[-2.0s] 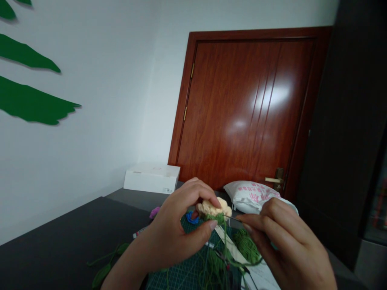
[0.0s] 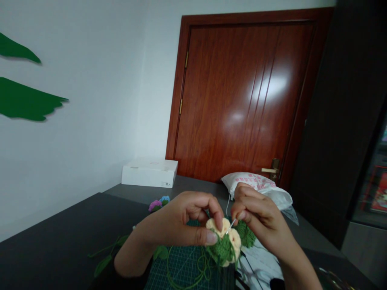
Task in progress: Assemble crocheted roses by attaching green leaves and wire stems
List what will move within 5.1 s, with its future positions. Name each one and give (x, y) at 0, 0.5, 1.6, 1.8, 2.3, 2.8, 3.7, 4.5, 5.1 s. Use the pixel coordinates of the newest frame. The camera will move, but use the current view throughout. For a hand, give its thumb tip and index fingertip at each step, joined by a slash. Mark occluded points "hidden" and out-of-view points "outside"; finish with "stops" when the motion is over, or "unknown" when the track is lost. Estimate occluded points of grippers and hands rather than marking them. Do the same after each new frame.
cream crocheted rose with green calyx and wire stem: (224, 243) (222, 236) (215, 205) (219, 204) (210, 184) (205, 179) (223, 199) (222, 196) (220, 189)
metal needle threaded with green yarn: (232, 224) (228, 217) (220, 207) (231, 209) hidden hidden hidden (236, 200) (230, 196)
left hand: (220, 244)/(218, 233) (218, 233)/(216, 226) (219, 212)/(219, 207) (216, 200)/(217, 198) (203, 184)/(206, 184) (198, 179)/(200, 180) (218, 199)/(220, 206) (213, 197)/(210, 196) (212, 192)/(213, 190)
right hand: (235, 211)/(235, 226) (228, 208)/(229, 223) (220, 209)/(218, 220) (232, 223)/(230, 241) (278, 199)/(264, 218) unknown

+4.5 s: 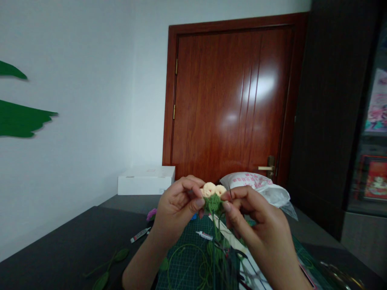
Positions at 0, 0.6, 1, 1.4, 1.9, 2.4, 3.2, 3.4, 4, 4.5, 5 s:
cream crocheted rose with green calyx and wire stem: (213, 197) (211, 191) (208, 188) (209, 189) (211, 190) (213, 194) (213, 194) (214, 193) (213, 195) (210, 193) (210, 193)
left hand: (204, 199)/(201, 199) (204, 195)/(205, 192) (201, 193)/(202, 190) (201, 193)/(204, 191) (203, 197)/(206, 191) (204, 200)/(208, 195) (205, 199)/(204, 193) (210, 204)/(204, 192) (208, 201)/(205, 198) (204, 200)/(201, 197) (204, 200)/(202, 197)
right hand: (225, 204)/(224, 205) (232, 204)/(230, 208) (234, 209)/(230, 211) (233, 208)/(228, 211) (232, 209)/(229, 214) (233, 206)/(227, 210) (235, 202)/(230, 204) (237, 201)/(230, 203) (237, 200)/(230, 201) (235, 205)/(230, 202) (236, 207)/(232, 205)

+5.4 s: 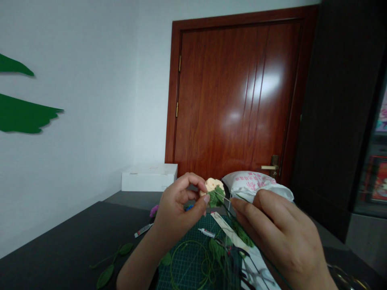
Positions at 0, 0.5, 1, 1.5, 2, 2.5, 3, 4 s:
cream crocheted rose with green calyx and wire stem: (215, 192) (217, 197) (218, 202) (217, 198) (217, 199) (219, 198) (216, 189) (204, 192)
metal needle threaded with green yarn: (227, 200) (226, 201) (229, 203) (227, 202) (227, 205) (227, 203) (223, 199) (215, 199)
left hand: (208, 198)/(204, 194) (210, 203)/(207, 201) (211, 208)/(209, 202) (209, 204)/(207, 201) (209, 205)/(208, 201) (212, 208)/(210, 199) (206, 199)/(208, 194) (197, 194)/(201, 191)
right hand: (242, 212)/(235, 207) (243, 208)/(236, 205) (250, 207)/(239, 204) (245, 211)/(236, 206) (245, 212)/(236, 209) (243, 207)/(235, 209) (237, 207)/(229, 210) (225, 206)/(218, 206)

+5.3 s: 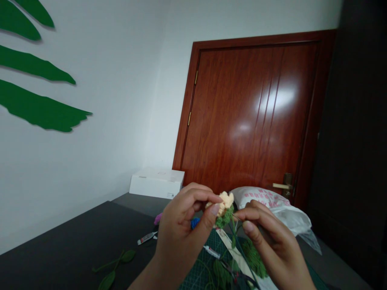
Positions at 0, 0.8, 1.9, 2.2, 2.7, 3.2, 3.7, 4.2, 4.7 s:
cream crocheted rose with green calyx and wire stem: (225, 208) (228, 216) (221, 201) (220, 205) (223, 205) (231, 224) (239, 240) (242, 258) (238, 264)
metal needle threaded with green yarn: (233, 216) (238, 220) (227, 211) (225, 214) (228, 217) (237, 216) (247, 216) (263, 217) (274, 194)
left hand: (215, 206)/(222, 206) (221, 213)/(229, 215) (215, 201)/(214, 203) (215, 203)/(212, 206) (222, 209)/(217, 210) (229, 227)/(227, 231) (240, 244)/(236, 236) (249, 261)/(240, 245) (246, 267)/(240, 251)
right hand: (242, 224)/(235, 224) (244, 225)/(237, 229) (236, 220)/(227, 220) (231, 217)/(225, 222) (229, 218)/(232, 226) (234, 218)/(238, 219) (247, 202)/(245, 220) (266, 201)/(254, 215) (269, 196)/(268, 212)

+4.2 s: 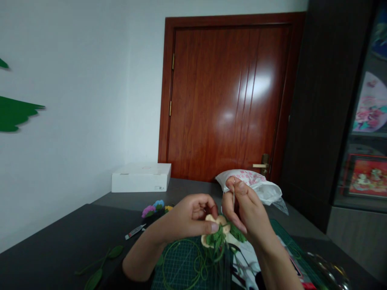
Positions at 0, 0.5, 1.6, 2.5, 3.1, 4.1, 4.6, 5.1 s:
cream crocheted rose with green calyx and wire stem: (216, 232) (214, 238) (200, 204) (198, 188) (197, 187) (198, 186) (196, 183) (196, 183)
metal needle threaded with green yarn: (234, 193) (244, 172) (207, 187) (214, 189) (211, 193) stops
left hand: (222, 233)/(216, 221) (220, 239)/(216, 226) (204, 195)/(199, 192) (199, 188)/(197, 180) (197, 185)/(194, 178) (198, 190)/(200, 183) (196, 190)/(199, 183) (196, 190)/(197, 181)
right hand: (236, 179)/(227, 193) (240, 174)/(240, 188) (206, 197)/(206, 201) (219, 194)/(220, 201) (218, 198)/(219, 206) (219, 199)/(218, 205) (219, 201)/(218, 211) (218, 202)/(218, 214)

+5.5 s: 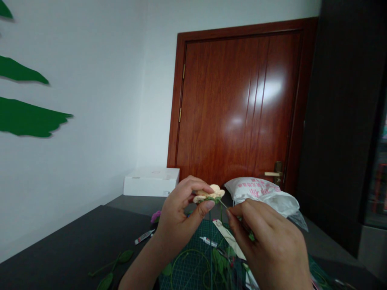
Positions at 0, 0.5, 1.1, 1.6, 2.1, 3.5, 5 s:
cream crocheted rose with green calyx and wire stem: (211, 195) (212, 195) (211, 205) (214, 215) (216, 216) (218, 222) (208, 201)
metal needle threaded with green yarn: (224, 205) (224, 205) (225, 210) (224, 216) (228, 215) (227, 216) hidden
left hand: (211, 202)/(214, 195) (211, 202)/(214, 195) (210, 210)/(214, 202) (214, 215)/(217, 211) (214, 215)/(213, 210) (216, 210)/(214, 208) (219, 199)/(216, 198)
right hand: (234, 212)/(233, 223) (232, 212)/(232, 224) (234, 211)/(233, 219) (232, 211)/(233, 223) (232, 207)/(235, 221) (230, 210)/(227, 222) (220, 212)/(216, 211)

